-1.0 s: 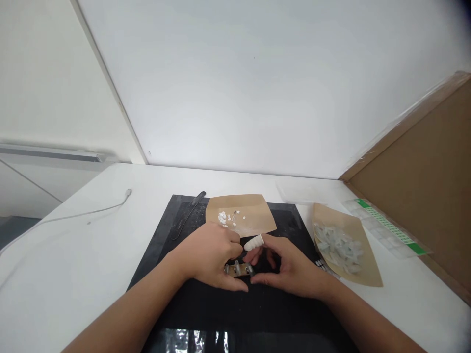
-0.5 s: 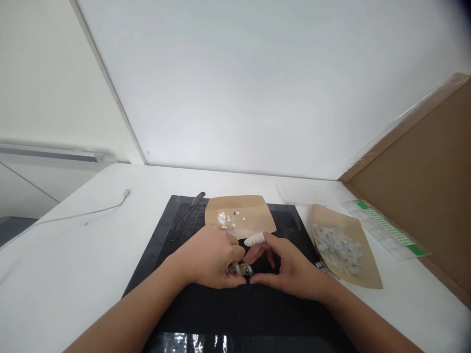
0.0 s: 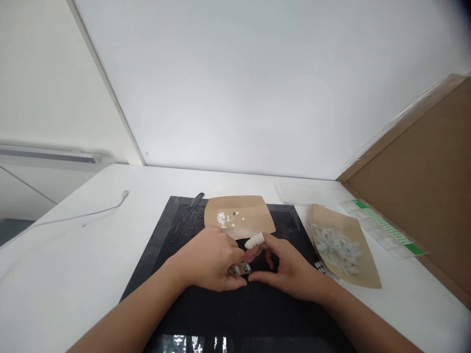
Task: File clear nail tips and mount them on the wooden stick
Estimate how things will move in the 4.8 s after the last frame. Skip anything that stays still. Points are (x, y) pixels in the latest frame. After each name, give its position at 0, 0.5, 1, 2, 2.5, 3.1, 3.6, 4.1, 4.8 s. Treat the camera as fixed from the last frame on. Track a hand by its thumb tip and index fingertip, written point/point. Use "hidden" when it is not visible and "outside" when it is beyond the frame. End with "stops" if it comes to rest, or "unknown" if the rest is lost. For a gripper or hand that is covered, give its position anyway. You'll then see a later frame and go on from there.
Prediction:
left hand: (243, 278)/(232, 267) (242, 280)/(234, 268) (242, 280)/(231, 269) (244, 240)/(232, 245) stops
right hand: (249, 281)/(252, 257) (249, 279)/(252, 259) (251, 283)/(251, 258) (268, 270)/(257, 272) (263, 279)/(256, 281) (257, 279)/(258, 286) (256, 276)/(261, 286) (256, 272)/(263, 284) (261, 263)/(250, 262)

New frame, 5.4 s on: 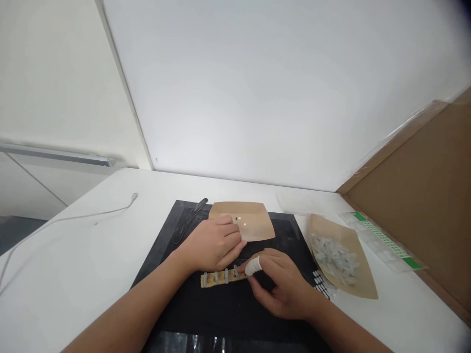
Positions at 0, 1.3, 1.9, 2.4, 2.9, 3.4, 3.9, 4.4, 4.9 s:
wooden stick with mounted nail tips: (225, 277) (225, 277) (225, 277) (225, 277) (225, 277) (225, 277) (225, 277) (222, 274) (223, 267)

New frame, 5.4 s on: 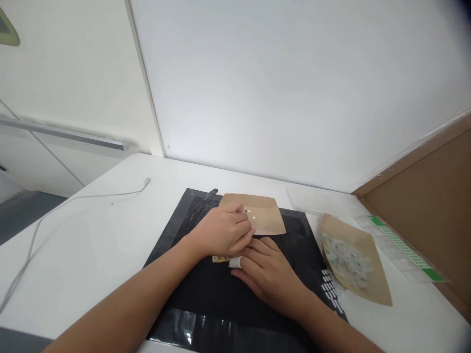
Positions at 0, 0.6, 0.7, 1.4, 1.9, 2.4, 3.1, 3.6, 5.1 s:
clear nail tip: (234, 265) (234, 265) (234, 265) (234, 265) (234, 265) (234, 265) (238, 274) (248, 260) (261, 246)
left hand: (253, 231)/(242, 234) (252, 231)/(241, 235) (253, 231)/(242, 235) (253, 231)/(243, 234) (253, 231)/(242, 235) (254, 231)/(242, 235) (254, 231)/(242, 235) (255, 237)/(251, 239) (240, 261)/(241, 254)
right hand: (235, 269)/(241, 269) (236, 261)/(244, 262) (238, 258)/(245, 262) (240, 270)/(249, 272) (242, 273)/(242, 275) (246, 277)/(249, 280) (246, 275)/(254, 280) (251, 260)/(257, 249) (264, 243)/(265, 241)

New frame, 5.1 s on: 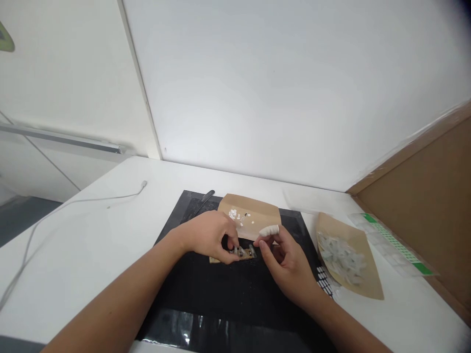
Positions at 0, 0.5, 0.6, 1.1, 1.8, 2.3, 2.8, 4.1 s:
clear nail tip: (255, 244) (252, 252) (253, 251) (253, 250) (250, 252) (252, 253) stops
left hand: (236, 260)/(238, 254) (237, 256)/(236, 252) (237, 257)/(237, 252) (234, 260)/(236, 257) (232, 262)/(234, 255) (233, 263)/(234, 257) (230, 265)/(236, 256) (244, 270)/(238, 253)
right hand: (260, 242)/(261, 240) (258, 248)/(259, 246) (258, 247)/(259, 246) (258, 246)/(256, 247) (256, 255)/(252, 252) (253, 261)/(249, 251) (245, 262)/(251, 258) (246, 263)/(249, 256)

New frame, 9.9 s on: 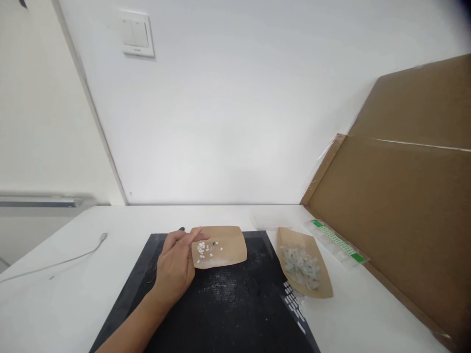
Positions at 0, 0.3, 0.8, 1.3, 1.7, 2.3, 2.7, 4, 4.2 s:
clear nail tip: hidden hidden hidden hidden (286, 248) (290, 238) (289, 239) (294, 239) (292, 235)
left hand: (191, 243)/(200, 225) (190, 243)/(179, 223) (193, 246)/(181, 222) (194, 247)/(187, 221) (194, 247)/(191, 221) (197, 246)/(195, 223) stops

